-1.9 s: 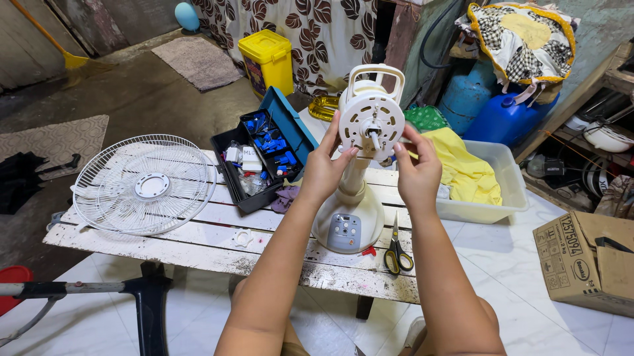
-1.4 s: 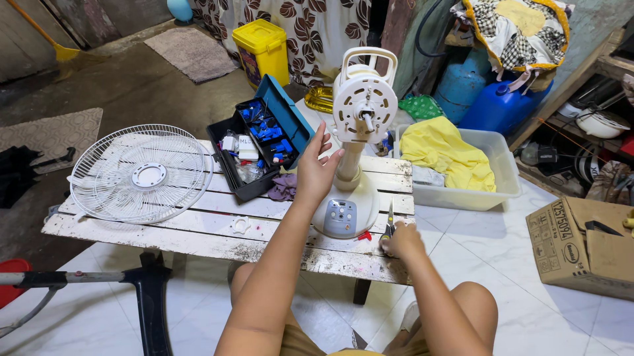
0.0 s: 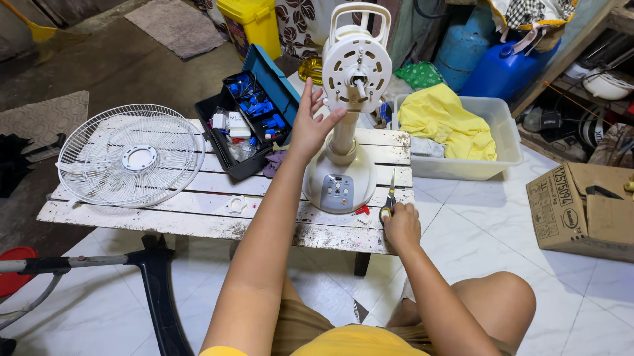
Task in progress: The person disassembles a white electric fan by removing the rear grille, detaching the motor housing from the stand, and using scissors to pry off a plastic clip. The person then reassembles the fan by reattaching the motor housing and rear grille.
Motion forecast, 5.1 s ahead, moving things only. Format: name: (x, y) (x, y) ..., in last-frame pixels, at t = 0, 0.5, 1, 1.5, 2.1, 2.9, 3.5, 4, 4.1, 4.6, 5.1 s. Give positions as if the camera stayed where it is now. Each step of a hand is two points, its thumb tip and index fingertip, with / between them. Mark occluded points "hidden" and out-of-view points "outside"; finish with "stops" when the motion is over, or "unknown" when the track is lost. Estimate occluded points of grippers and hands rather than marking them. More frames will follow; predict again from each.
small metal screw: hidden (368, 216) (400, 136) (390, 124) (378, 102) (379, 98) (380, 98) (379, 100) (379, 97) stops
left hand: (342, 113)/(307, 81) (334, 131)/(301, 99) (336, 67)/(300, 29) (369, 24)/(354, 20) (367, 26)/(351, 22) (367, 24)/(350, 22) (367, 31)/(352, 22) (364, 33)/(350, 23) (365, 32)/(352, 23) (362, 104)/(356, 97) (378, 97)/(380, 95)
right hand: (384, 214)/(391, 209) (370, 221)/(370, 217) (403, 148)/(404, 141) (398, 129)/(397, 123) (382, 111)/(387, 110) (377, 98)/(384, 95) (377, 104)/(386, 102) (375, 107)/(383, 106) (377, 107)/(389, 97) (387, 87)/(380, 104) (393, 72)/(379, 98)

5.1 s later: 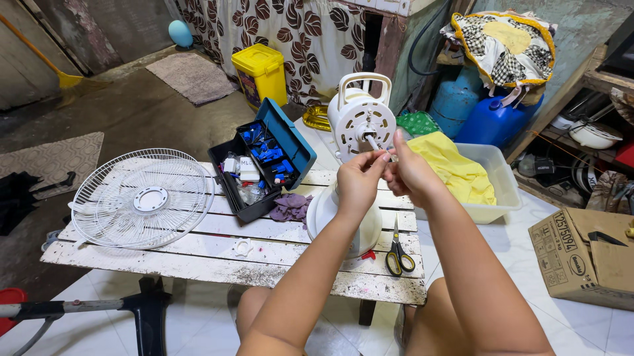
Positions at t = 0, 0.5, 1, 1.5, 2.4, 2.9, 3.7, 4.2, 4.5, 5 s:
left hand: (386, 156)/(387, 154) (374, 156)/(369, 156) (368, 160)/(333, 121) (363, 156)/(332, 135) (384, 151)/(391, 152) (378, 151)/(385, 153) (382, 150)/(392, 146) (383, 154)/(392, 152) (377, 158)/(388, 153) (376, 160)/(386, 156)
right hand: (399, 134)/(386, 155) (386, 156)/(389, 150) (397, 150)/(392, 148) (389, 155)/(391, 152) (398, 167)/(405, 153) (391, 164)/(393, 150) (393, 173)/(396, 163) (394, 169)/(396, 158) (390, 161)/(394, 155) (393, 173)/(392, 158)

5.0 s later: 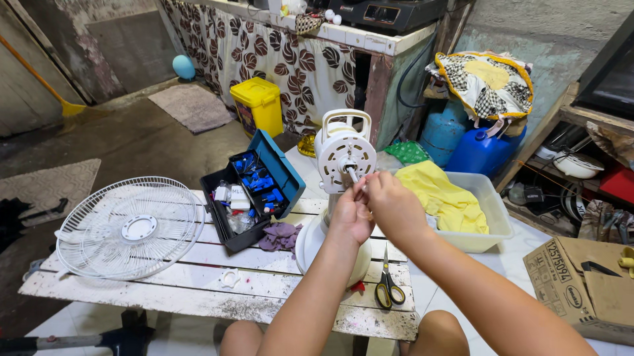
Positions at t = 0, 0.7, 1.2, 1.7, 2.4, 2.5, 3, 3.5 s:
right hand: (375, 197)/(373, 182) (368, 179)/(377, 182) (372, 187)/(376, 182) (376, 194)/(372, 176) (374, 191)/(374, 181) (370, 183)/(376, 181) (374, 194)/(372, 177) (370, 197)/(373, 178)

